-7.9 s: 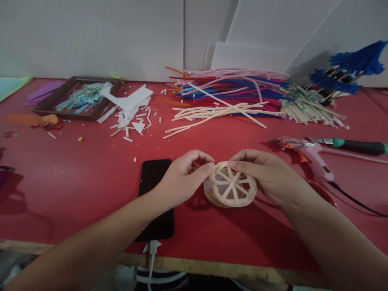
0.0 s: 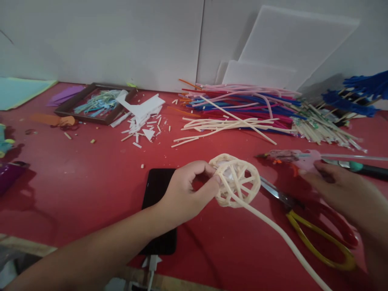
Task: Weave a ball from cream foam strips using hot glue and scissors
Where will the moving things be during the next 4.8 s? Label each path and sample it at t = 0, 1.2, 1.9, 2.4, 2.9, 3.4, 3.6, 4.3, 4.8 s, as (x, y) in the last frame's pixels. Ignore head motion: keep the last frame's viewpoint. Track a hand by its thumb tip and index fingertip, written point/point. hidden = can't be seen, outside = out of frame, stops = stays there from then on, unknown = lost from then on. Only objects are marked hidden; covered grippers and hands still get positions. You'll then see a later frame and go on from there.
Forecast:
cream woven strip ball: (235, 180) (227, 167) (227, 174) (228, 175) (229, 172) (232, 172) (232, 171) (232, 172) (234, 175)
left hand: (218, 178)/(217, 186) (219, 183)/(222, 193) (216, 181)/(218, 189) (217, 181)/(219, 189) (221, 182)/(220, 191) (225, 184)/(221, 194) (227, 186)/(223, 193) (224, 188)/(224, 196) (225, 193)/(228, 192)
right hand: (295, 168)/(306, 176) (265, 182)/(256, 185) (248, 168)/(248, 178) (244, 171)/(250, 182) (240, 174)/(247, 185) (244, 177)/(247, 184) (248, 180)/(249, 186) (249, 176)/(258, 186) (248, 179)/(261, 193)

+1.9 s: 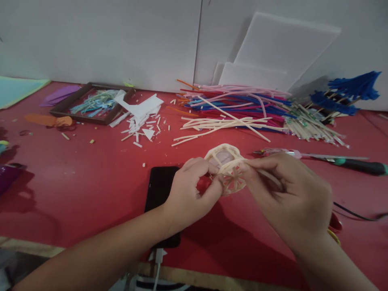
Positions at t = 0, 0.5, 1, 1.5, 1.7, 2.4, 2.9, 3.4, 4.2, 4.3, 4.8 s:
cream woven strip ball: (227, 169) (228, 170) (229, 167) (231, 166) (231, 166) (231, 167) (233, 169) (234, 173) (234, 177) stops
left hand: (217, 176)/(219, 183) (217, 176)/(219, 183) (222, 177)/(221, 185) (225, 178)/(222, 188) (228, 180)/(224, 187) (224, 182)/(225, 189) (226, 186)/(228, 186) (228, 185)/(228, 183) (233, 189)/(229, 186) (230, 186)/(226, 189) (234, 189)/(229, 186)
right hand: (246, 162)/(246, 172) (243, 166)/(248, 175) (239, 168)/(246, 178) (243, 171)/(246, 177) (247, 173)/(248, 178) (248, 170)/(256, 179) (246, 173)/(259, 184) (239, 180)/(250, 190) (240, 182)/(252, 194) (239, 181)/(247, 190) (241, 178)/(247, 187)

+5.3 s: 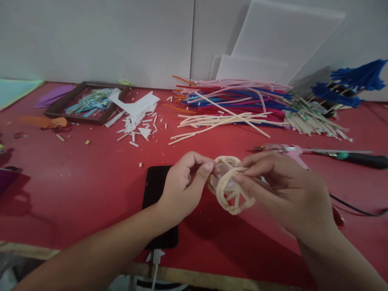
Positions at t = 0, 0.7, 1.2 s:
cream woven strip ball: (231, 184) (230, 180) (226, 171)
left hand: (217, 161)/(212, 171) (226, 186)/(224, 185) (221, 180)/(219, 178)
right hand: (236, 174)/(244, 181) (236, 178)/(240, 186) (237, 177)/(234, 180)

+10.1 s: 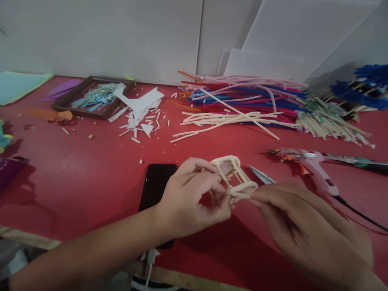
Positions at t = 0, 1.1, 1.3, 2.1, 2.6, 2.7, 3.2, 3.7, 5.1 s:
cream woven strip ball: (233, 179) (241, 196) (240, 193) (239, 190) (242, 208) (241, 210) (248, 195) (244, 193) (242, 186)
left hand: (225, 191)/(224, 198) (231, 200)/(223, 202) (228, 196)/(222, 199) (230, 203)/(224, 207) (241, 207)/(239, 201) (240, 206)/(237, 208) (237, 211)/(242, 204) (242, 208)/(234, 208) (229, 192)/(228, 198)
right hand: (261, 197)/(245, 200) (263, 189)/(262, 195) (264, 190)/(262, 193) (265, 192)/(255, 185) (254, 195)/(246, 200) (255, 196)/(245, 200) (270, 199)/(252, 199) (259, 195)/(248, 200) (257, 211)/(241, 207)

